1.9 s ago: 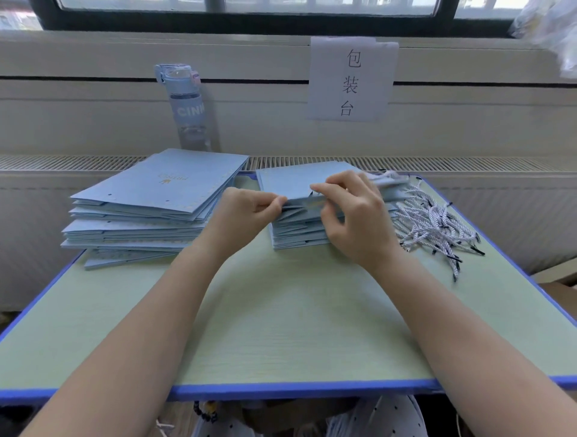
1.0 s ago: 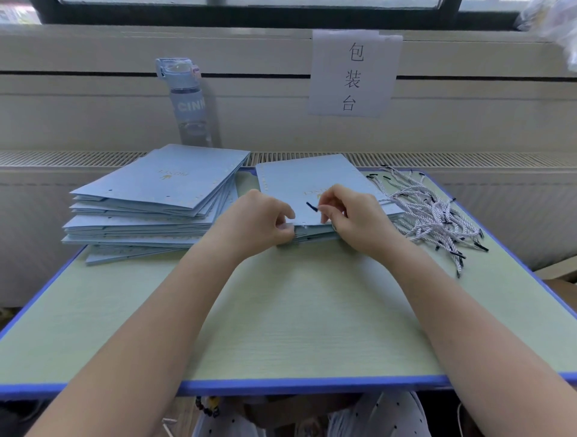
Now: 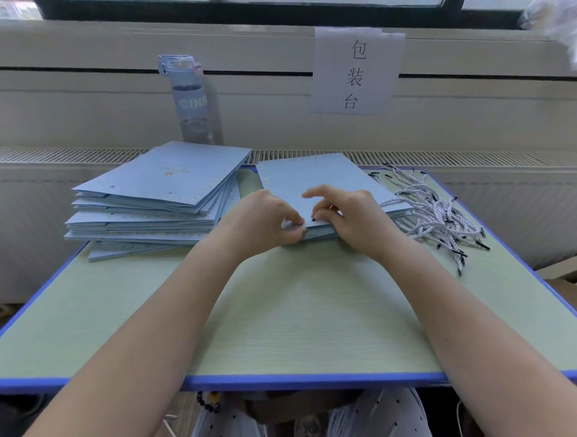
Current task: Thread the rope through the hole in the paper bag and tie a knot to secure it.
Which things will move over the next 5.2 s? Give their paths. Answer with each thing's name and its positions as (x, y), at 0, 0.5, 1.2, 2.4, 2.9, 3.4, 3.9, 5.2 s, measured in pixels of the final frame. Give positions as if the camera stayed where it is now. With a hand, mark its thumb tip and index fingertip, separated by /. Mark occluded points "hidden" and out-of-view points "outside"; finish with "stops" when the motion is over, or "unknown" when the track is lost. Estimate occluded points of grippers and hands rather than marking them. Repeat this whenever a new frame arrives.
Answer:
light blue paper bag: (319, 183) (312, 177) (318, 171) (318, 181) (313, 180) (300, 170) (293, 183) (295, 187)
white rope with black tips: (383, 202) (378, 192) (362, 165) (355, 179) (331, 193) (356, 167) (306, 192) (306, 193)
left hand: (308, 223)/(303, 229) (306, 196)/(304, 204) (298, 183)/(298, 182) (302, 205)/(301, 203) (297, 196)/(298, 193) (224, 170)/(242, 158) (319, 199)/(317, 163) (310, 233)/(309, 222)
right hand: (321, 210)/(306, 198) (324, 196)/(306, 193) (310, 188)/(313, 190) (319, 210)/(294, 193) (337, 187)/(334, 191) (404, 169)/(400, 167) (322, 190)/(321, 181) (321, 208)/(329, 212)

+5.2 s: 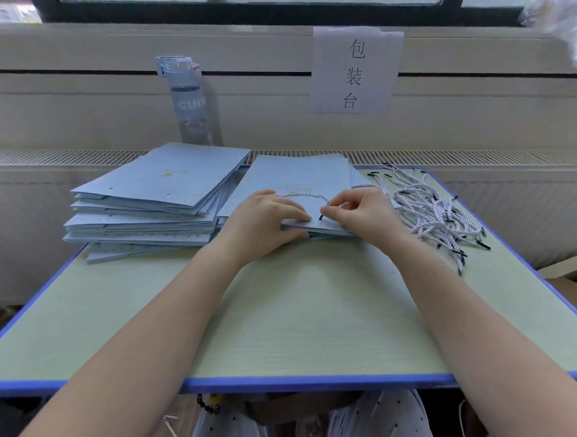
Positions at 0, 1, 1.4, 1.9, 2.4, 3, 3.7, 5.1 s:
light blue paper bag: (293, 187) (295, 178) (296, 178) (303, 172) (295, 175) (298, 176) (302, 190) (307, 138)
white rope with black tips: (305, 194) (302, 189) (317, 199) (313, 172) (332, 181) (313, 198) (316, 215) (296, 131)
left hand: (309, 234)/(307, 222) (294, 186)/(289, 190) (293, 186)/(289, 189) (285, 174)/(290, 160) (300, 187)/(306, 177) (292, 183)/(293, 181) (295, 202)/(297, 204) (271, 164)/(275, 153)
right hand: (320, 208)/(327, 212) (328, 191)/(313, 181) (330, 189)/(317, 195) (322, 176)/(325, 177) (330, 182)/(339, 181) (336, 174)/(324, 193) (331, 216)/(334, 223) (337, 177)/(344, 150)

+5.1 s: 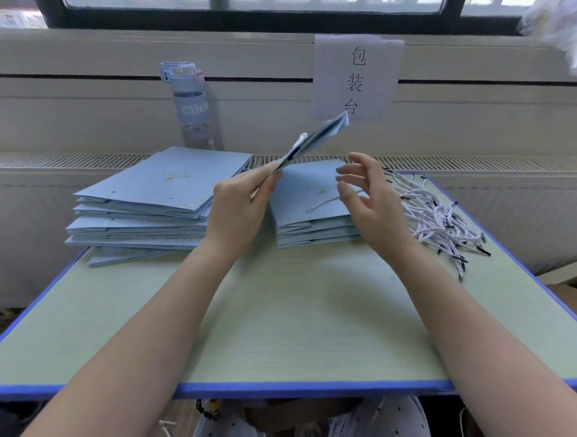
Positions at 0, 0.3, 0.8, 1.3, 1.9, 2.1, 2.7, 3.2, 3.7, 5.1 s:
light blue paper bag: (308, 144) (324, 151) (381, 82) (321, 188) (322, 195) (321, 195) (307, 192) (302, 190) stops
white rope with black tips: (300, 140) (326, 151) (365, 129) (333, 217) (354, 240) (354, 240) (354, 240) (354, 240) (354, 240) hidden
white rope with black tips: hidden hidden hidden hidden hidden hidden hidden (392, 218) (354, 192) (351, 194)
left hand: (273, 170)/(277, 158) (316, 209)/(318, 178) (313, 197)/(310, 158) (309, 213)/(306, 198) (295, 217)/(297, 225) (306, 227)/(303, 215) (289, 221)/(284, 207) (280, 216)/(278, 205) (316, 212)/(310, 176) (294, 216)/(294, 206)
right hand: (339, 183)/(346, 156) (316, 189)/(315, 176) (411, 160)/(408, 147) (315, 222)/(310, 211) (405, 211)/(387, 218) (400, 213)/(387, 221) (407, 222)/(363, 215) (397, 226)/(391, 231) (352, 183)/(348, 181) (312, 219)/(297, 210)

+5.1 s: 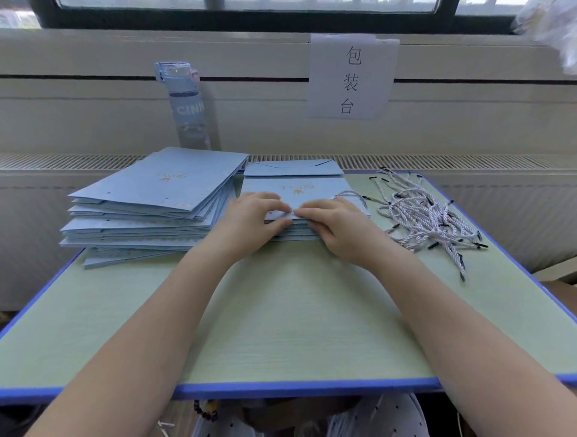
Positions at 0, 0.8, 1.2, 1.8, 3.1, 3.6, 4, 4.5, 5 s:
light blue paper bag: (298, 187) (313, 188) (311, 186) (314, 185) (326, 182) (326, 181) (325, 190) (316, 187) (293, 183)
white rope with black tips: hidden hidden hidden hidden (312, 221) (310, 216) (334, 228) (361, 241) (312, 234)
white rope with black tips: (347, 193) (370, 194) (365, 195) (374, 198) (374, 172) (377, 172) (374, 204) (333, 205) (333, 188)
left hand: (291, 216)/(290, 205) (300, 230)/(297, 221) (299, 225)/(299, 223) (290, 207)/(291, 220) (288, 193)/(294, 189) (280, 196)/(288, 190) (285, 216)/(297, 212) (275, 196)/(282, 193) (216, 169)/(226, 164)
right hand: (308, 218)/(293, 209) (323, 211)/(312, 209) (318, 214)/(301, 214) (314, 200)/(303, 214) (313, 204)/(310, 204) (312, 200)/(319, 216) (314, 209)/(296, 195) (346, 198)/(335, 202) (369, 193)/(358, 192)

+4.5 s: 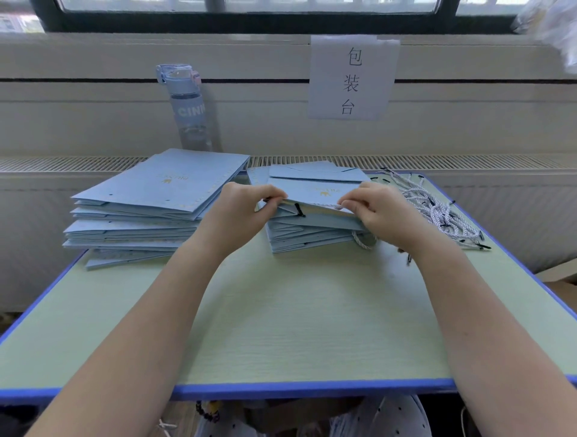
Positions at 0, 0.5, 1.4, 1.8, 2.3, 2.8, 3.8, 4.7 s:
light blue paper bag: (317, 187) (294, 183) (291, 191) (291, 191) (291, 191) (293, 195) (288, 189) (284, 186)
white rope with black tips: (362, 241) (313, 235) (313, 239) (313, 239) (313, 239) (313, 239) (323, 245) (319, 242)
white rope with black tips: (334, 205) (334, 188) (293, 191) (292, 191) (318, 193) (317, 200) (315, 170) (305, 177)
left hand: (276, 197)/(283, 194) (217, 171)/(227, 165) (275, 174)/(279, 170) (257, 191)/(267, 184) (298, 198)/(303, 188) (300, 218)/(301, 219) (295, 193)/(300, 188) (314, 198)/(309, 193)
right hand: (347, 199)/(336, 203) (370, 193)/(359, 192) (321, 212)/(311, 205) (326, 192)/(319, 205) (337, 182)/(339, 193) (331, 188)/(340, 194) (325, 194)/(320, 181) (324, 182)/(319, 182)

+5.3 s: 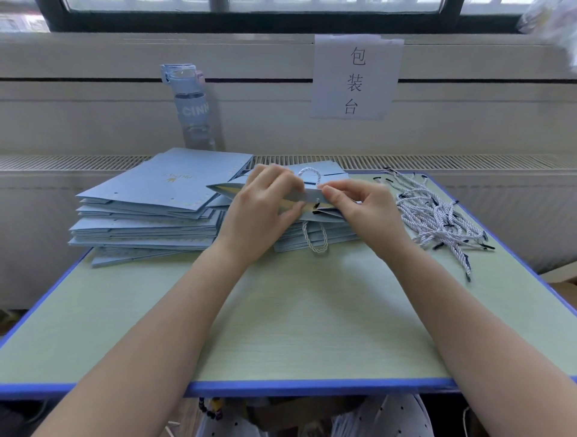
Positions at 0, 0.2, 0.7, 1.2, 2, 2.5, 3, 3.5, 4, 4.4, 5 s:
light blue paper bag: (288, 187) (291, 190) (295, 190) (303, 197) (304, 186) (394, 130) (322, 140) (319, 181) (312, 183) (310, 191) (310, 191)
light blue paper bag: (170, 178) (170, 178) (170, 178) (170, 178) (170, 178) (170, 178) (170, 178) (170, 178) (167, 175) (179, 181) (295, 177)
white rope with black tips: (316, 241) (314, 247) (326, 245) (333, 249) (341, 233) (381, 136) (327, 146) (302, 189) (283, 195) (290, 198) hidden
white rope with black tips: (308, 170) (301, 180) (326, 181) (344, 188) (323, 187) hidden hidden hidden hidden hidden hidden
left hand: (301, 201)/(295, 190) (284, 199)/(283, 197) (300, 200)/(299, 202) (306, 230)/(310, 226) (286, 198)/(285, 201) (286, 198)/(275, 154) (324, 212)/(321, 194) (268, 194)/(263, 178) (214, 197)/(175, 170) (207, 196)/(209, 203) (289, 194)/(285, 184)
right hand: (323, 188)/(317, 186) (316, 201)/(309, 194) (339, 193)/(342, 187) (367, 186)/(363, 176) (325, 213)/(322, 199) (401, 175)/(416, 140) (342, 188)/(357, 157) (337, 188)/(370, 169) (329, 195)/(323, 184) (315, 224)/(309, 199) (354, 179)/(344, 175)

